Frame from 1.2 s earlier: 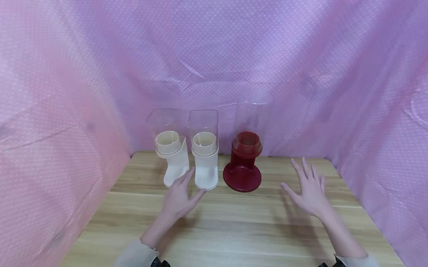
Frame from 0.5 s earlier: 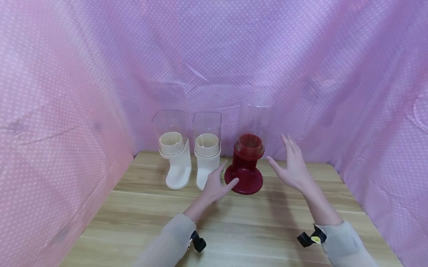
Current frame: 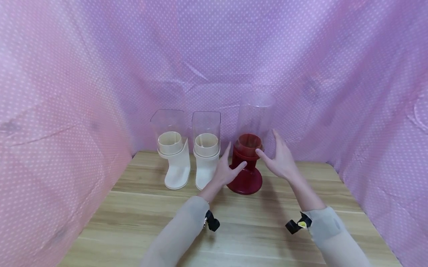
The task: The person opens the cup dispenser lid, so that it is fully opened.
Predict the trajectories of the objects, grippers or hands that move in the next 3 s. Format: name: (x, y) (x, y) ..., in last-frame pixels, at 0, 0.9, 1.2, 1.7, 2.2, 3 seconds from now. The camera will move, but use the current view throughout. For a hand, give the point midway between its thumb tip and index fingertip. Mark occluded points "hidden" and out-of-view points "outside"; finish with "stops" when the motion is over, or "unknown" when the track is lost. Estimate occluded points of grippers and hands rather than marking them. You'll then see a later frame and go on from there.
red cup dispenser base: (247, 166) (249, 168) (249, 173) (250, 183) (246, 196) (238, 203)
clear round dispenser cover: (253, 125) (257, 125) (260, 127) (263, 132) (259, 143) (249, 152)
left hand: (237, 152) (244, 143) (244, 147) (242, 159) (236, 171) (228, 179)
right hand: (266, 139) (262, 141) (264, 143) (267, 154) (263, 167) (254, 177)

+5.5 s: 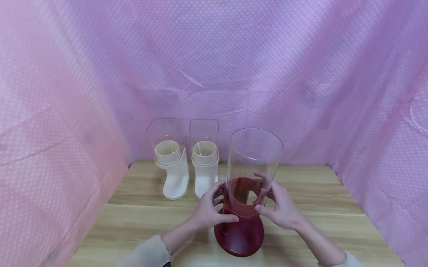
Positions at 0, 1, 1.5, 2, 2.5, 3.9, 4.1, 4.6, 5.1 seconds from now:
clear round dispenser cover: (251, 169) (251, 167) (250, 166) (251, 165) (251, 164) (252, 165) (253, 163) (255, 163) (277, 148)
right hand: (253, 191) (254, 190) (252, 189) (252, 188) (255, 188) (252, 160) (253, 155) (254, 157) (285, 134)

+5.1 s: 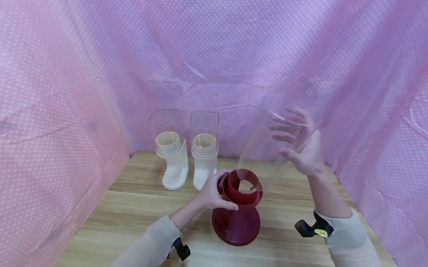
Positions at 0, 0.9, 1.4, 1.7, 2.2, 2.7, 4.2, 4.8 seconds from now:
clear round dispenser cover: (274, 141) (298, 127) (293, 133) (289, 140) (285, 149) (282, 157) (280, 164) (279, 164)
left hand: (237, 192) (237, 192) (237, 192) (237, 192) (237, 193) (237, 193) (245, 182) (247, 181)
right hand: (282, 128) (301, 118) (297, 127) (294, 133) (289, 144) (286, 151) stops

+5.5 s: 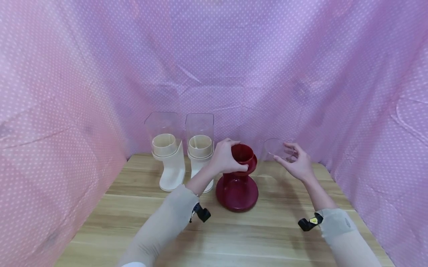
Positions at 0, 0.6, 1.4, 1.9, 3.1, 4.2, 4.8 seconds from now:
red cup dispenser base: (239, 179) (236, 168) (237, 155) stops
white cup dispenser base: (201, 162) (201, 162) (201, 162) (201, 162) (209, 183) (232, 202) (235, 204)
clear square dispenser cover: (200, 133) (200, 133) (200, 133) (200, 133) (213, 142) (239, 165) (241, 167)
left hand: (243, 154) (240, 145) (240, 127) (190, 123) (201, 142) (227, 169) (223, 163)
right hand: (280, 151) (279, 151) (278, 137) (228, 130) (225, 145) (253, 173) (260, 170)

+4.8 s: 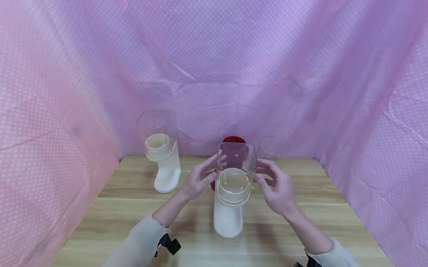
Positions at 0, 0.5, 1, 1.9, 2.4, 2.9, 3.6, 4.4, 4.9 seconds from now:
white cup dispenser base: (231, 203) (231, 204) (231, 204) (232, 205) (233, 206) (232, 206) (229, 200) stops
clear square dispenser cover: (236, 166) (235, 166) (236, 166) (236, 168) (237, 168) (236, 168) (234, 164) (224, 159) (227, 160)
left hand: (218, 162) (218, 170) (222, 175) (222, 180) (223, 183) (222, 187) (223, 185) (220, 180) (222, 185)
right hand: (255, 169) (253, 172) (251, 172) (252, 175) (252, 176) (252, 174) (252, 162) (215, 158) (215, 156)

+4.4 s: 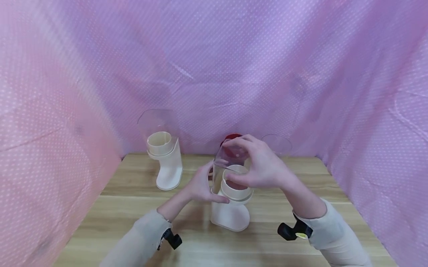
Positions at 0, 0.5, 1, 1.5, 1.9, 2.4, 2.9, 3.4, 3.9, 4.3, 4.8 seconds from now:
white cup dispenser base: (232, 200) (234, 201) (236, 203) (236, 203) (235, 201) (235, 201) (232, 204) (233, 205) (227, 205) (224, 206) (221, 206)
clear square dispenser cover: (234, 163) (237, 164) (240, 164) (241, 166) (239, 163) (240, 162) (276, 145) (335, 136) (337, 140) (326, 149) (312, 161)
left hand: (227, 183) (229, 189) (232, 190) (231, 190) (231, 188) (230, 188) (227, 185) (239, 182) (232, 182) (227, 183) (226, 183)
right hand: (224, 163) (224, 161) (226, 159) (225, 163) (223, 159) (226, 157) (275, 117) (344, 102) (352, 112) (334, 127) (312, 144)

